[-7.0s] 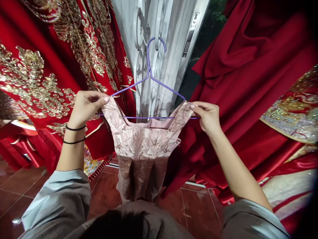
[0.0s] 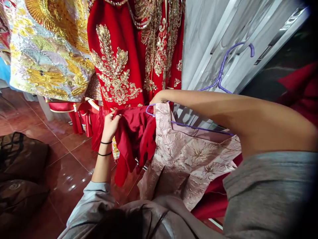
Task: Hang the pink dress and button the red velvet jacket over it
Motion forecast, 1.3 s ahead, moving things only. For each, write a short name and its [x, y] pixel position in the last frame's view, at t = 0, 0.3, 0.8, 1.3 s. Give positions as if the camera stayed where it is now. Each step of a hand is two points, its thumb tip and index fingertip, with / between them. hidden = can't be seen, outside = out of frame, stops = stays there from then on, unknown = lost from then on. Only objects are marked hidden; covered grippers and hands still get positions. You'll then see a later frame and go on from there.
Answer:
red velvet jacket: [135, 139] [138, 129] [164, 127] [170, 138]
left hand: [123, 116]/[122, 117] [133, 107]/[131, 105] [200, 146]/[202, 140] [190, 100]/[181, 97]

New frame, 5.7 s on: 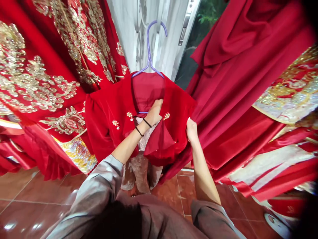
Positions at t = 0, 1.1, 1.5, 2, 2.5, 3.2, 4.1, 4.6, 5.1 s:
red velvet jacket: [144, 119] [152, 120] [151, 121] [148, 122] [147, 121] [145, 125] [144, 120] [143, 119] [144, 125]
right hand: [193, 116]/[191, 124] [143, 134]/[146, 130] [120, 153]/[118, 134] [165, 152]/[158, 153] [166, 152]/[166, 157] [145, 96]/[146, 104] [183, 97]/[188, 90] [197, 98]/[189, 100] [185, 148]/[185, 147]

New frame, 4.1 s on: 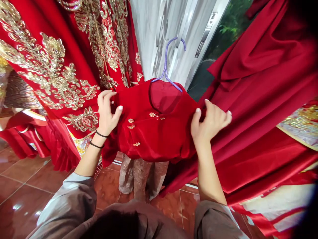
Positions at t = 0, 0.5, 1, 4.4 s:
right hand: [197, 108]/[202, 101] [211, 111]/[202, 111] [193, 161]/[193, 160] [160, 156]/[156, 151]

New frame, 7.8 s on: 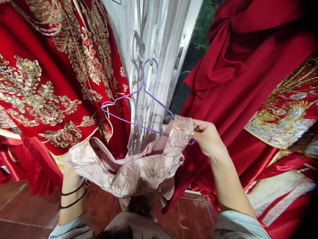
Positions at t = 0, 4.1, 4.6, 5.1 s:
pink brocade dress: [139, 174] [136, 153] stops
red velvet jacket: hidden hidden [142, 185] [147, 176]

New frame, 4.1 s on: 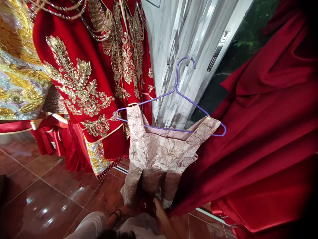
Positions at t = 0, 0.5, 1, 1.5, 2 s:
red velvet jacket: hidden [158, 190] [167, 183] [153, 163] [153, 167]

